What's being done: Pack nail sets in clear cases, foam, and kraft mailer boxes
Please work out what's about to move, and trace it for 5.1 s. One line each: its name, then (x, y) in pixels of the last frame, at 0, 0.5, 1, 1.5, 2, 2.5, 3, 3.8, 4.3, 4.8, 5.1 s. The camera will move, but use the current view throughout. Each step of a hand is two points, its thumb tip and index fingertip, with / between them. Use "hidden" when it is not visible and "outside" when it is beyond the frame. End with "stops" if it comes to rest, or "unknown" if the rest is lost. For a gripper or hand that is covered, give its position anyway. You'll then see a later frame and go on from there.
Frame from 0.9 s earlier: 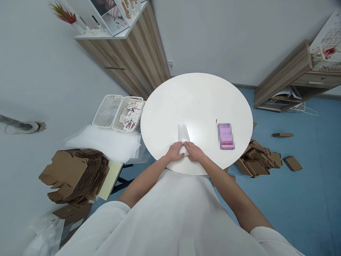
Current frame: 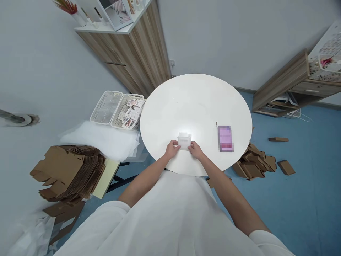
white foam-wrapped nail case: (184, 142) (185, 141) (185, 142) (185, 143) (175, 138) (150, 126) (147, 121) stops
left hand: (180, 146)/(178, 143) (180, 146)/(178, 143) (178, 143)/(174, 140) (181, 146)/(179, 142) (170, 142)/(170, 139) (146, 129)/(146, 126) (145, 129)/(144, 122) (145, 137)/(141, 130) (145, 164)/(145, 157) (106, 174)/(106, 167) (72, 184)/(71, 179)
right hand: (189, 148)/(188, 144) (189, 147)/(191, 143) (192, 148)/(194, 142) (189, 145)/(190, 141) (179, 141)/(180, 137) (152, 132)/(155, 127) (147, 128)/(154, 122) (152, 138)/(159, 131) (152, 156)/(154, 151) (125, 161)/(127, 156) (95, 163)/(92, 158)

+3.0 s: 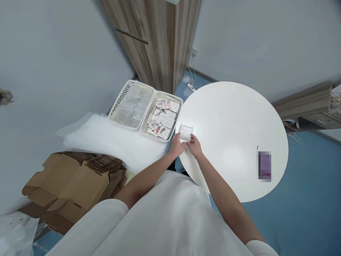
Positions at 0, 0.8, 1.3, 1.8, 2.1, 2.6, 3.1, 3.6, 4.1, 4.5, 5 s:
kraft mailer box: (67, 188) (67, 188) (67, 188) (67, 188) (69, 189) (83, 183) (72, 185) (72, 183) (82, 183) (143, 168) (220, 160)
left hand: (184, 142)/(181, 133) (185, 154)/(178, 143) (189, 188)/(184, 177) (146, 199)/(140, 187) (100, 211)/(95, 203) (99, 210)/(91, 203) (84, 213)/(94, 206) (74, 222)/(84, 211) (99, 220)/(106, 207) (150, 205)/(136, 190) (200, 180)/(196, 169)
right hand: (187, 143)/(191, 134) (195, 157)/(199, 147) (195, 179)/(193, 170) (166, 183)/(164, 174) (129, 184)/(123, 176) (104, 174)/(105, 169) (82, 183)/(89, 172) (107, 204)/(107, 192) (83, 209)/(90, 175) (172, 174)/(170, 158) (251, 178)/(251, 166)

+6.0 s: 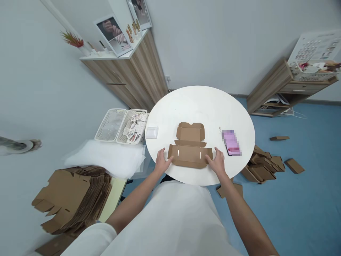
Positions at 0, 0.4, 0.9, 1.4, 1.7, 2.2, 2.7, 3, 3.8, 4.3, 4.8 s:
kraft mailer box: (190, 146) (190, 146) (189, 147) (188, 148) (188, 147) (185, 148) (184, 149) (184, 150) (183, 150) (185, 149) (186, 150)
left hand: (172, 158)/(166, 149) (177, 165)/(179, 162) (178, 167)/(180, 148) (179, 165)/(181, 145) (177, 164)/(171, 146) (169, 159)/(168, 154) (173, 157)/(172, 155) (171, 156)/(171, 156) (179, 171)/(174, 148) (181, 171)/(175, 148) (183, 171)/(175, 150)
right hand: (207, 155)/(214, 147) (199, 138)/(202, 132) (202, 143)/(200, 138) (193, 160)/(195, 143) (193, 167)/(191, 146) (191, 167)/(189, 147) (189, 170)/(187, 150) (189, 172)/(187, 151) (189, 171)/(187, 150) (201, 163)/(205, 154) (200, 160)/(200, 156)

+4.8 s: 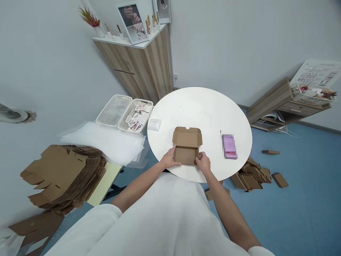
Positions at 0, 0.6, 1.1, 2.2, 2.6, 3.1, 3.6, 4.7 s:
white foam-wrapped nail case: (155, 124) (155, 124) (155, 124) (156, 128) (159, 136) (189, 142) (192, 146) (193, 144)
kraft mailer box: (186, 146) (188, 146) (194, 140) (195, 137) stops
left hand: (181, 165)/(175, 145) (178, 163)/(175, 154) (183, 156)/(181, 146) (153, 132)/(152, 130) (155, 139)/(154, 137) (182, 146)/(183, 142) (187, 153)/(188, 148) (177, 126)/(183, 129)
right hand: (198, 158)/(198, 155) (198, 161)/(201, 158) (201, 157)/(204, 155) (159, 130)/(162, 129) (163, 139)/(165, 138) (193, 149)/(193, 147) (196, 154)/(194, 148) (214, 134)/(208, 131)

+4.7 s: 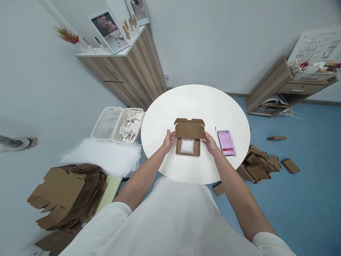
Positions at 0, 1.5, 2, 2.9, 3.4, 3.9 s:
kraft mailer box: (189, 137) (188, 152) stops
left hand: (167, 131)/(176, 132) (179, 158)/(174, 148) (181, 160)/(178, 149) (177, 152)/(176, 144) (177, 152)/(176, 145) (175, 151)/(175, 150)
right hand: (206, 133)/(201, 130) (198, 160)/(199, 153) (200, 159)/(201, 150) (201, 150)/(200, 145) (201, 152)/(200, 146) (201, 156)/(200, 150)

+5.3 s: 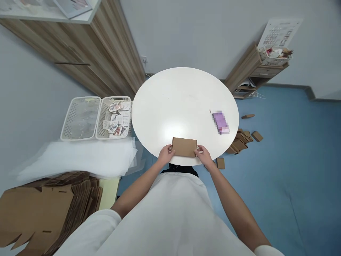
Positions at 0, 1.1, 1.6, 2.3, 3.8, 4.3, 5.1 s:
kraft mailer box: (184, 147) (221, 157) (275, 139) hidden hidden hidden hidden
nail set card: hidden hidden hidden hidden hidden (115, 129) (103, 127)
left hand: (174, 151)/(173, 146) (217, 147)/(212, 147) (258, 149)/(251, 140) (199, 156)/(193, 152) (108, 152)/(108, 149) (113, 133)/(113, 128) (99, 134)/(95, 130)
right hand: (196, 150)/(198, 145) (237, 157)/(234, 156) (275, 161)/(277, 158) (227, 137)/(224, 132) (122, 138)/(125, 136) (112, 130)/(115, 128) (108, 131)/(112, 123)

